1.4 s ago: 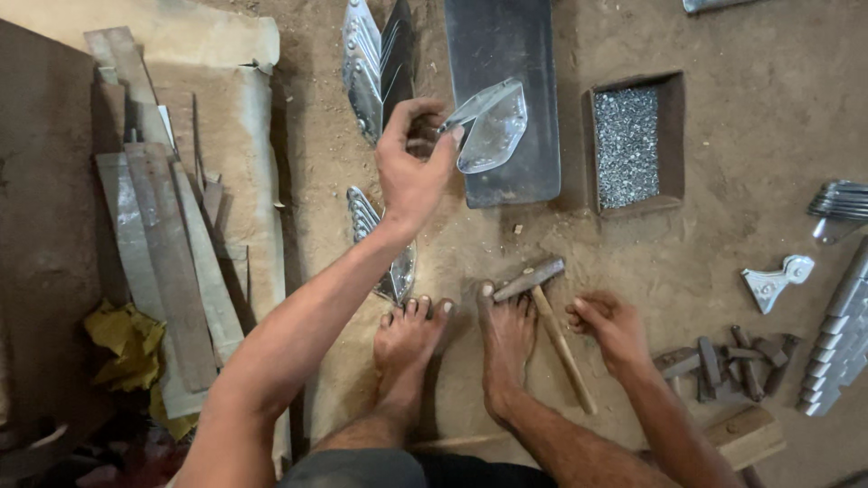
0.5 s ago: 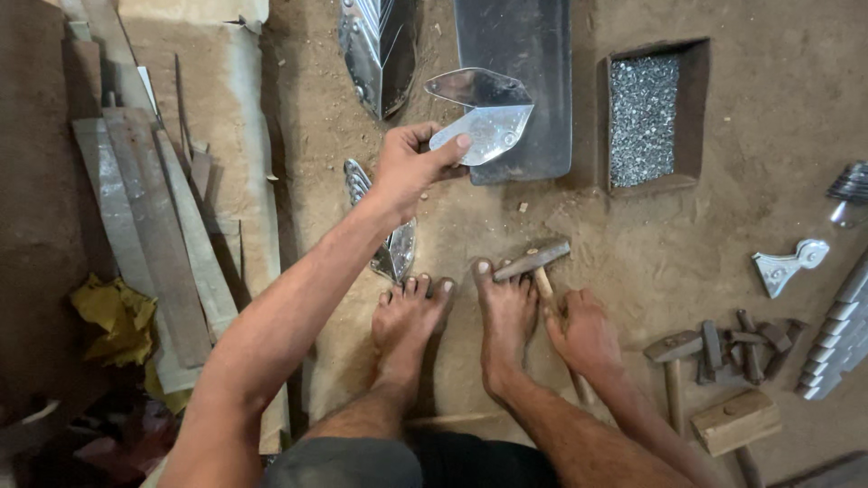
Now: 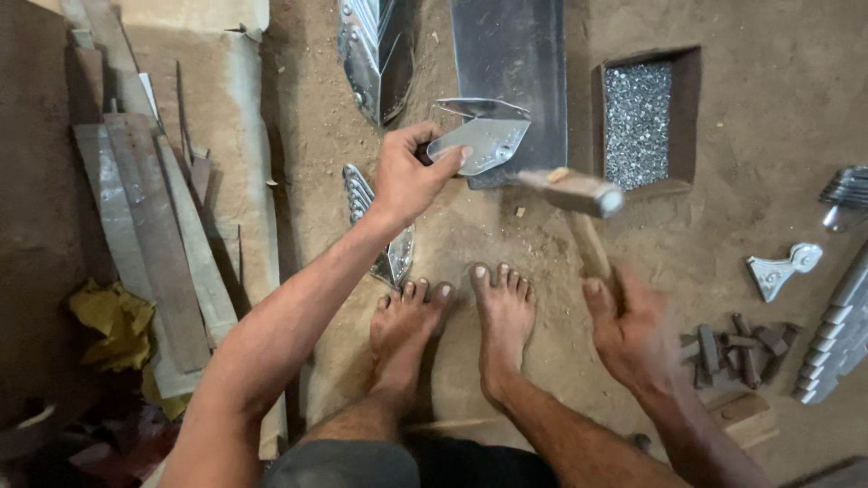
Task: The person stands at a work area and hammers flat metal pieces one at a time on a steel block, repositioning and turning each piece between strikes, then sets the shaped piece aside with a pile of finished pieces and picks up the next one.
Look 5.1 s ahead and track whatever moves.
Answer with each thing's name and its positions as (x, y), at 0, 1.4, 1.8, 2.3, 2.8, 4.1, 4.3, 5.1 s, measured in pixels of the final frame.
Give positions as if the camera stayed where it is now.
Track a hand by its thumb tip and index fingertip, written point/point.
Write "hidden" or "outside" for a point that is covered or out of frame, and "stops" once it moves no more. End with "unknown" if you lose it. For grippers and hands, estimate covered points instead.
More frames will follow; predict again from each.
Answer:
wooden-handled hammer: (586, 233) (564, 275) (547, 302) (547, 302) (547, 302) (577, 266) (587, 228) (606, 238)
folded shiny metal plate: (480, 136) (480, 125) (442, 148) (383, 207) (383, 207) hidden hidden hidden
folded shiny metal plate: hidden hidden hidden hidden (379, 66) (514, 117) stops
left hand: (463, 152)/(446, 163) (463, 141)/(453, 147) (441, 155)/(425, 152) (382, 151)/(370, 124) (376, 119)/(372, 34) (483, 134)/(483, 103) (483, 131)/(485, 98) (487, 129)/(494, 98)
right hand: (584, 287)/(595, 272) (559, 294)/(574, 294) (590, 293)/(588, 289) (568, 290)/(565, 282) (560, 277)/(558, 269) (581, 312)/(599, 289) (580, 274)/(590, 263) (583, 268)/(603, 260)

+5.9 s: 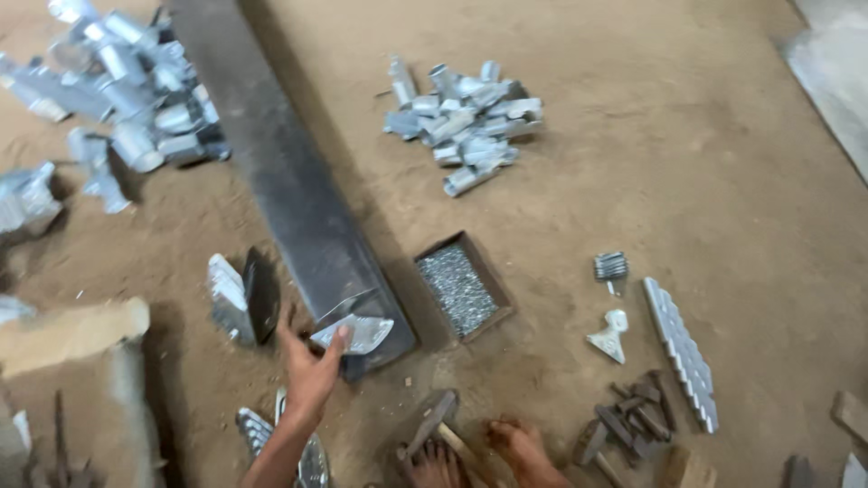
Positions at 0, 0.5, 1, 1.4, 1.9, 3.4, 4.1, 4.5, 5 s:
wooden-handled hammer: (456, 443) (456, 443) (456, 443) (456, 443) (467, 441) (471, 371) (452, 448) stops
folded shiny metal plate: (353, 327) (337, 338) (315, 329) (312, 325) (331, 326) (344, 326) (341, 311) (355, 321) (349, 319)
left hand: (339, 326)/(299, 305) (329, 345)/(329, 356) (305, 340)/(309, 341) (307, 335)/(306, 331) (322, 338)/(320, 329) (333, 337)/(325, 341) (328, 339)/(282, 303) (337, 339)/(314, 329) (335, 337)/(330, 349)
right hand: (489, 416)/(485, 420) (462, 416)/(460, 422) (387, 370)/(389, 361) (385, 370)/(387, 345) (494, 479)/(493, 453) (481, 434)/(480, 413) (530, 392)/(529, 390) (523, 275)/(527, 282) (453, 337)/(451, 331)

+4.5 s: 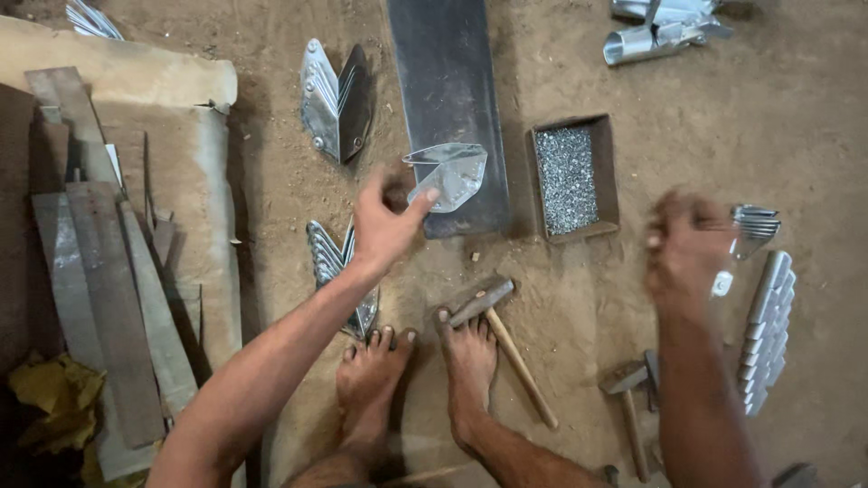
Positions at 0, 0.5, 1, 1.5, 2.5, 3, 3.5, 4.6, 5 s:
wooden-handled hammer: (500, 333) (500, 333) (500, 333) (518, 327) (558, 278) (569, 300) (514, 321) (509, 342) (509, 342)
folded shiny metal plate: (449, 175) (440, 171) (433, 165) (443, 179) (444, 180) (443, 176) (438, 177) (341, 257) (341, 257)
left hand: (425, 187)/(403, 167) (421, 184)/(410, 194) (413, 176)/(410, 188) (422, 188)/(415, 195) (421, 187)/(409, 197) (422, 185)/(408, 199) (425, 188)/(410, 181) (338, 159)/(335, 91) (329, 162)/(300, 94)
right hand: (661, 193)/(660, 204) (545, 232)/(546, 225) (508, 263)/(508, 252) (530, 364)/(541, 342) (539, 299)/(553, 285) (544, 331)/(555, 321) (525, 336)/(532, 339) (517, 310)/(515, 305) (514, 299)/(512, 288)

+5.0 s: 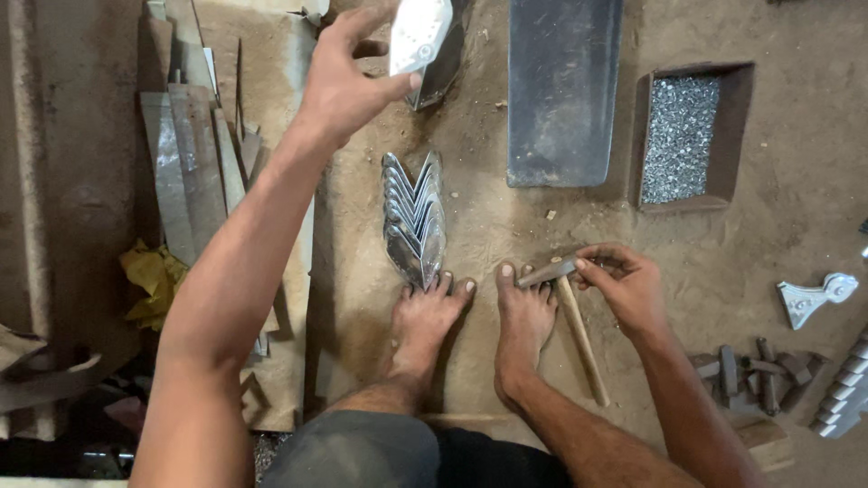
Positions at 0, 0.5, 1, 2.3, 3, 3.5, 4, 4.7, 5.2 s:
wooden-handled hammer: (571, 309) (571, 309) (571, 309) (572, 304) (611, 237) (623, 228) (653, 223) (572, 307) (572, 307)
folded shiny metal plate: (423, 38) (423, 58) (440, 88) (553, 64) (554, 108) (563, 115) (565, 115) (545, 114) (512, 128)
left hand: (415, 90)/(394, 8) (411, 114)/(401, 32) (423, 157)/(421, 71) (534, 65)/(515, 11) (521, 122)/(526, 82) (525, 121)/(545, 79) (527, 116)/(548, 79) (531, 124)/(506, 107) (498, 133)/(488, 140)
right hand: (584, 265)/(583, 254) (579, 241)/(583, 229) (522, 175)/(538, 128) (567, 310)/(587, 292) (609, 290)/(611, 288) (604, 253)/(609, 247) (616, 274)/(634, 268) (606, 306)/(602, 303) (575, 227)/(577, 224)

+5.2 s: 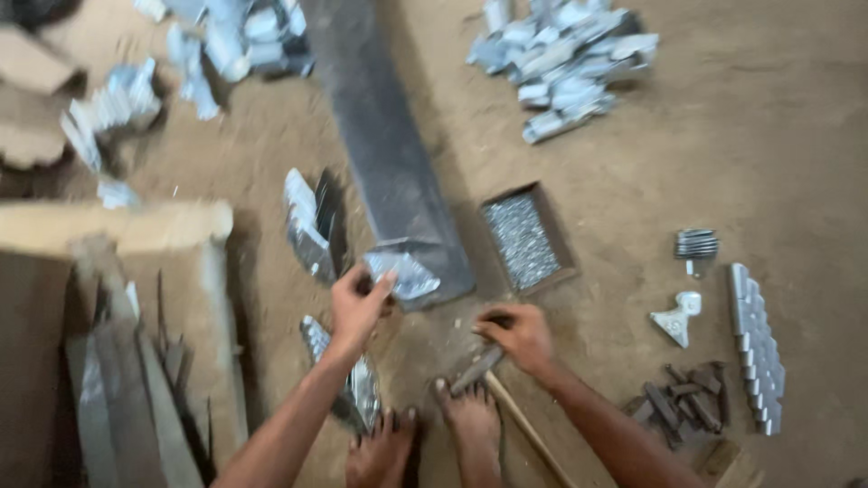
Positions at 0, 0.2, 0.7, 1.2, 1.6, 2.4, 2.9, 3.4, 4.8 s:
wooden-handled hammer: (502, 396) (502, 396) (502, 396) (505, 394) (517, 354) (475, 299) (645, 396) (502, 405) (496, 391)
folded shiny metal plate: (401, 268) (386, 261) (317, 224) (390, 261) (396, 266) (401, 262) (402, 260) (403, 254) (393, 244)
left hand: (391, 275)/(387, 282) (377, 269)/(371, 283) (305, 242)/(307, 230) (377, 270)/(377, 268) (383, 272)/(380, 272) (388, 270)/(385, 274) (389, 270)/(385, 269) (402, 275)/(345, 226) (380, 263)/(379, 268)
right hand: (478, 327)/(480, 323) (441, 300)/(446, 292) (418, 287)/(423, 266) (515, 421)/(525, 394) (531, 393)/(537, 373) (499, 345)/(513, 343) (536, 355)/(544, 346) (540, 385)/(536, 383) (499, 386)/(505, 368)

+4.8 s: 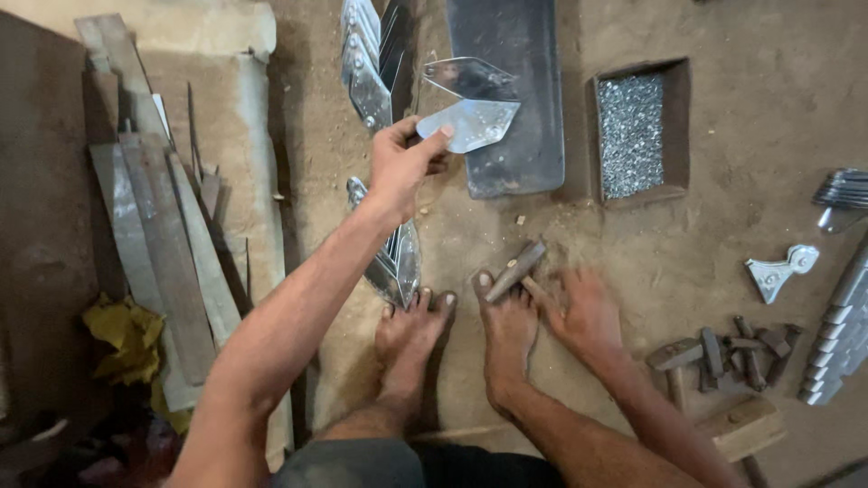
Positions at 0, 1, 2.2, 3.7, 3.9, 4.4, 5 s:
wooden-handled hammer: (540, 298) (600, 226) (539, 310) (539, 310) (539, 310) (539, 310) (537, 303)
folded shiny metal plate: (469, 108) (484, 135) (473, 107) hidden hidden hidden hidden
folded shiny metal plate: hidden hidden hidden (446, 41) (515, 91) (507, 93) (521, 122)
left hand: (448, 129)/(445, 135) (459, 148)/(450, 157) (467, 131)/(453, 122) (431, 75)/(434, 72) (480, 104)/(482, 71) (476, 109)/(473, 79) (491, 139)/(487, 114)
right hand: (545, 295)/(557, 279) (584, 261)/(597, 224) (556, 326)/(564, 306) (629, 153)/(635, 142) (660, 151)/(650, 145) (506, 172)/(506, 158) (539, 330)/(549, 331)

